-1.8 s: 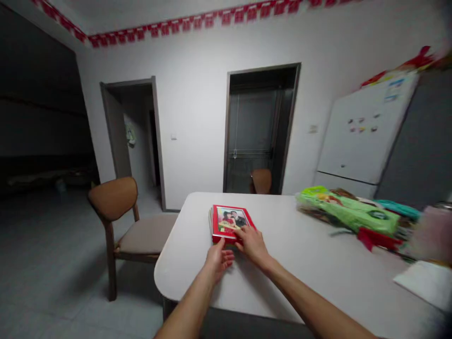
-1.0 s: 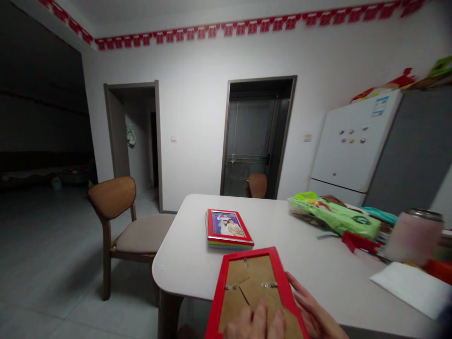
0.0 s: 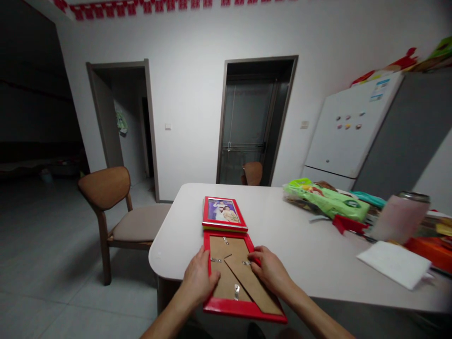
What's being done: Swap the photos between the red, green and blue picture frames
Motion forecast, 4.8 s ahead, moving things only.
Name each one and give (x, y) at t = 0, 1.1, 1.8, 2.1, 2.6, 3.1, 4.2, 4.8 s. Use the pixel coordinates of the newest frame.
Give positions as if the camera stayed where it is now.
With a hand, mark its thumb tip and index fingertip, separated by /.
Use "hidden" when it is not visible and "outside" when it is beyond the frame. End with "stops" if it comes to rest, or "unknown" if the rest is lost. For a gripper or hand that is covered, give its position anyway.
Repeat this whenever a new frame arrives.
brown backing board with stand: (235, 270) (231, 265) (231, 265) (231, 265) (233, 264) (233, 266) (180, 261) (174, 262)
photo of couple in red dress and dark suit: hidden hidden hidden hidden hidden hidden (237, 268) (236, 257)
left hand: (218, 274)/(211, 250) (210, 262)/(210, 247) (211, 265)/(211, 247) (211, 264)/(212, 247) (214, 263)/(212, 247) (214, 263)/(212, 248) (163, 249)/(163, 240) (257, 287)/(261, 258)
right hand: (252, 261)/(246, 259) (213, 253)/(212, 251) (240, 286)/(231, 273) (237, 280)/(230, 276) (243, 278)/(233, 257) (237, 280)/(232, 260) (263, 263)/(259, 249) (259, 253)/(263, 236)

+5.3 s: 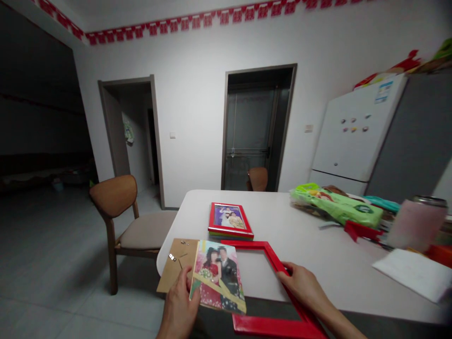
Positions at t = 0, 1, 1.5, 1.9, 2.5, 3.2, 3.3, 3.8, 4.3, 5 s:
red picture frame: (256, 281) (250, 278) (250, 278) (250, 277) (246, 275) (249, 278) (249, 278) (244, 273) stops
brown backing board with stand: (180, 264) (180, 264) (180, 264) (180, 264) (180, 264) (202, 263) (220, 268) (244, 273) stops
photo of couple in red dress and dark suit: (218, 275) (207, 244) (265, 275) (252, 274) (246, 276) (248, 267) (248, 267) hidden hidden hidden
left hand: (196, 285)/(193, 267) (200, 267)/(203, 250) (237, 300)/(229, 271) outside/(242, 296) (230, 337)/(234, 294) (187, 292)/(197, 268) (208, 301)/(218, 275) (260, 328)/(250, 289) (248, 326)/(243, 300) (249, 323)/(239, 283)
right hand: (281, 269)/(276, 264) (245, 269)/(239, 267) (272, 259)/(263, 248) (261, 255)/(253, 250) (256, 258)/(258, 255) (221, 284)/(214, 259) (244, 291)/(234, 266) (270, 297)/(260, 280) (263, 269)/(255, 267) (255, 311)/(245, 306)

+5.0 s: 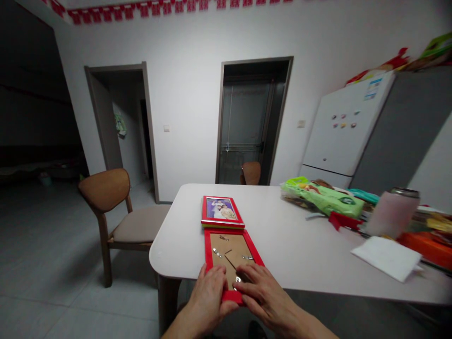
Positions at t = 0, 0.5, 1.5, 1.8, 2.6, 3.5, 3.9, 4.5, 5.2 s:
red picture frame: (234, 263) (234, 264) (233, 271) (234, 270) (274, 248) (295, 244) stops
brown backing board with stand: (234, 262) (234, 262) (233, 273) (234, 272) hidden hidden hidden hidden hidden
photo of couple in red dress and dark suit: hidden hidden hidden hidden (279, 245) (295, 243) stops
red picture frame: (221, 210) (221, 210) (221, 210) (221, 210) (221, 210) (221, 210) (221, 210) (222, 230) (231, 266)
purple wedding photo with cream printed back: (221, 209) (221, 209) (221, 209) (221, 209) (221, 209) (221, 209) (221, 209) (225, 229) hidden
left hand: (237, 308)/(228, 272) (237, 314)/(231, 287) (235, 330)/(230, 296) (231, 329)/(228, 286) (260, 253)/(243, 223) (286, 269)/(286, 260) (246, 244)/(242, 237) (220, 234)/(218, 228) (244, 299)/(250, 283)
right hand: (243, 297)/(234, 293) (251, 314)/(236, 296) (225, 241)/(226, 245) (227, 237)/(229, 241) (279, 266)/(263, 261) (318, 245)/(313, 246) (257, 228)/(254, 220) (229, 238)/(228, 223) (251, 264)/(245, 261)

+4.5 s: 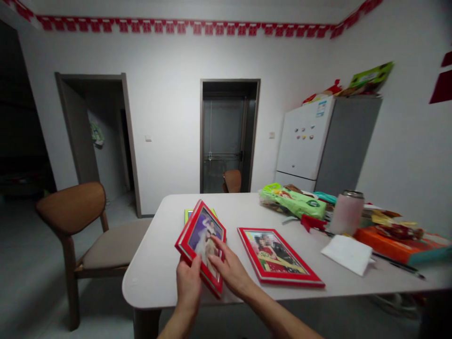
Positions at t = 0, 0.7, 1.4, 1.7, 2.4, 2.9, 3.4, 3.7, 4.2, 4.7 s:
red picture frame: (203, 247) (214, 286) stops
brown backing board with stand: hidden (214, 286) (213, 286) (213, 286) (213, 286) (213, 286) (211, 282) (210, 277) (162, 282) (163, 286)
purple wedding photo with cream printed back: (206, 245) hidden hidden hidden hidden hidden hidden hidden (214, 283) (214, 283)
left hand: (201, 252)/(198, 245) (228, 323)/(234, 302) outside/(209, 310) outside/(205, 298) outside/(205, 295) outside/(203, 297) outside/(208, 307) (199, 303)/(191, 274) (145, 284)/(147, 269) (152, 287)/(151, 268)
right hand: (210, 256)/(209, 238) (233, 281)/(228, 277) (230, 270)/(227, 274) (221, 303)/(211, 296) (194, 275)/(192, 279) (204, 260)/(200, 257) (220, 293)/(214, 275) (219, 277)/(212, 266) (228, 269)/(227, 260) (232, 275)/(233, 262)

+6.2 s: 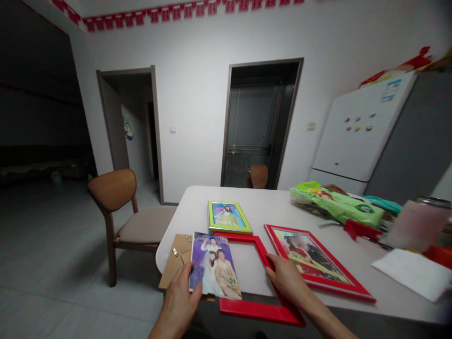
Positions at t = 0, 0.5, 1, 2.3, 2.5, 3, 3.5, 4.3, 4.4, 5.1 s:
brown backing board with stand: (180, 260) (180, 260) (180, 260) (180, 260) (180, 260) (188, 261) (231, 266) (246, 270) stops
purple wedding photo with cream printed back: (214, 266) (214, 266) (212, 253) (250, 267) (248, 268) (247, 270) (247, 270) hidden hidden hidden
left hand: (199, 283)/(197, 263) (199, 288)/(198, 265) (214, 283)/(221, 253) (241, 325)/(237, 282) (241, 327)/(238, 285) (167, 289)/(173, 262) (225, 298)/(224, 268) (250, 326)/(240, 285) (252, 325)/(238, 280) (249, 323)/(236, 281)
right hand: (268, 265)/(264, 261) (255, 262)/(251, 249) (224, 246)/(219, 237) (262, 252)/(255, 250) (259, 256)/(261, 258) (193, 283)/(197, 267) (256, 289)/(244, 269) (263, 264)/(257, 262) (263, 262)/(260, 268) (258, 307)/(246, 300)

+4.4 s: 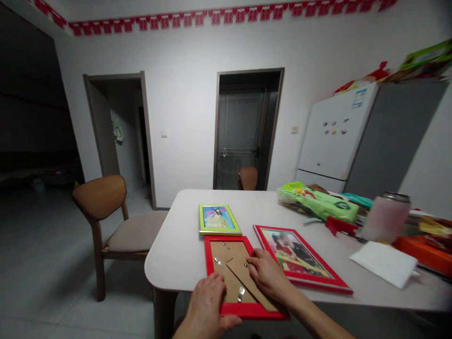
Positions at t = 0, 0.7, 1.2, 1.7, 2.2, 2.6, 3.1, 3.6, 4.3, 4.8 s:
red picture frame: (236, 271) (234, 270) (233, 273) (231, 276) (232, 283) (235, 282) (268, 238) (300, 235) (297, 249) (297, 249)
brown backing board with stand: (236, 271) (236, 271) (236, 271) (236, 271) (233, 285) (236, 282) hidden hidden hidden hidden
purple wedding photo with cream printed back: hidden hidden hidden hidden hidden hidden (272, 233) (300, 233) (296, 248) (297, 247)
left hand: (239, 328)/(227, 283) (237, 325)/(225, 284) (232, 330)/(223, 298) (230, 338)/(221, 285) outside/(222, 295) (246, 318)/(251, 297) (276, 248)/(256, 227) (278, 256)/(273, 248) (249, 266)/(242, 249) (221, 247)/(221, 245)
right hand: (251, 263)/(248, 269) (245, 308)/(234, 303) (226, 268)/(216, 265) (221, 260)/(217, 259) (226, 245)/(227, 248) (262, 257)/(259, 260) (281, 254)/(280, 242) (325, 243)/(323, 232) (289, 240)/(282, 232) (225, 241)/(220, 235)

